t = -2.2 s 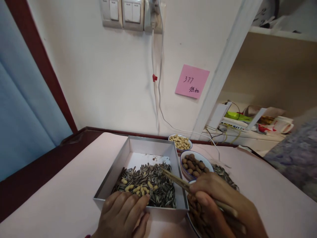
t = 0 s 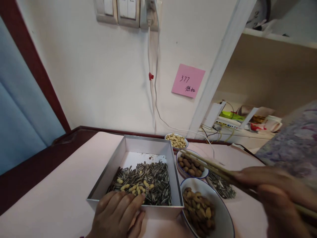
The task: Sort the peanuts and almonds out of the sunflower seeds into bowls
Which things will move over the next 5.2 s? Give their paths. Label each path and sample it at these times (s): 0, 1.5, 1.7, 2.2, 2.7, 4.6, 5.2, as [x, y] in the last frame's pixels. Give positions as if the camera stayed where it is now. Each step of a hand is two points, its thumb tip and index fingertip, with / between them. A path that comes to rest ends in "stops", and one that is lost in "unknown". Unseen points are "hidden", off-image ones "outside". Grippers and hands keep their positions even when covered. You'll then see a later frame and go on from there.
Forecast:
pair of wooden chopsticks: [233, 181] [174, 195] [177, 194] [193, 192] [212, 189] [191, 194] [178, 192]
right hand: [245, 186]/[232, 180] [175, 192]/[173, 206] [179, 190]/[177, 206] unknown

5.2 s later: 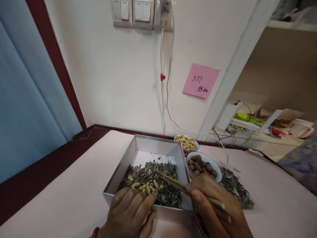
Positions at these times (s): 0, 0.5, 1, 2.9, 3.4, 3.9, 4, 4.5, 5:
pair of wooden chopsticks: [192, 194] [213, 193] [238, 192] hidden [172, 195] [182, 197] [190, 196] [221, 187] [257, 176]
small pale peanut: hidden hidden hidden hidden [149, 172] [156, 170] [157, 169] [179, 152] [200, 134]

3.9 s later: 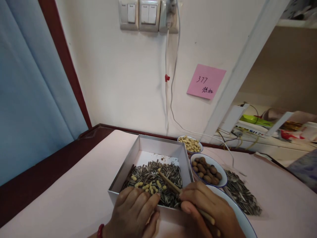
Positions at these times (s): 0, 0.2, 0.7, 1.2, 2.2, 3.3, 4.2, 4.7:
pair of wooden chopsticks: [186, 198] [195, 197] [227, 189] [265, 179] [216, 165] [199, 190] [193, 190] [208, 193]
small pale peanut: [159, 170] [161, 169] [183, 152] [205, 135] hidden hidden hidden hidden
right hand: [185, 203]/[180, 204] [195, 202]/[189, 204] unknown

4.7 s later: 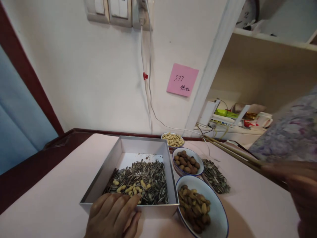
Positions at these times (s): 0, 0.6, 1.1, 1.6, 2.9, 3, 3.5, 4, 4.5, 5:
pair of wooden chopsticks: [182, 186] [201, 186] [172, 184] [166, 187] [165, 190] [165, 190] [184, 188] [260, 170] [192, 183] [174, 189]

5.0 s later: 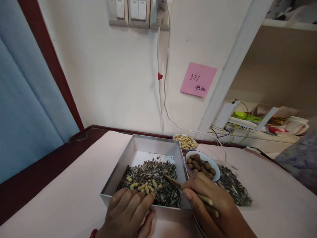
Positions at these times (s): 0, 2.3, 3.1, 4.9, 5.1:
pair of wooden chopsticks: [190, 192] [193, 190] [203, 191] hidden hidden
right hand: [188, 191]/[183, 200] [189, 187]/[185, 194] [200, 190]/[194, 196] unknown

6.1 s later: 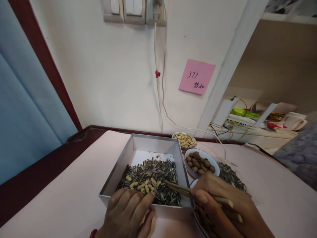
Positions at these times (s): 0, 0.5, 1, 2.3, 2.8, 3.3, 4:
pair of wooden chopsticks: [201, 196] [230, 192] [269, 186] [199, 191] [207, 194] [217, 196] [212, 190]

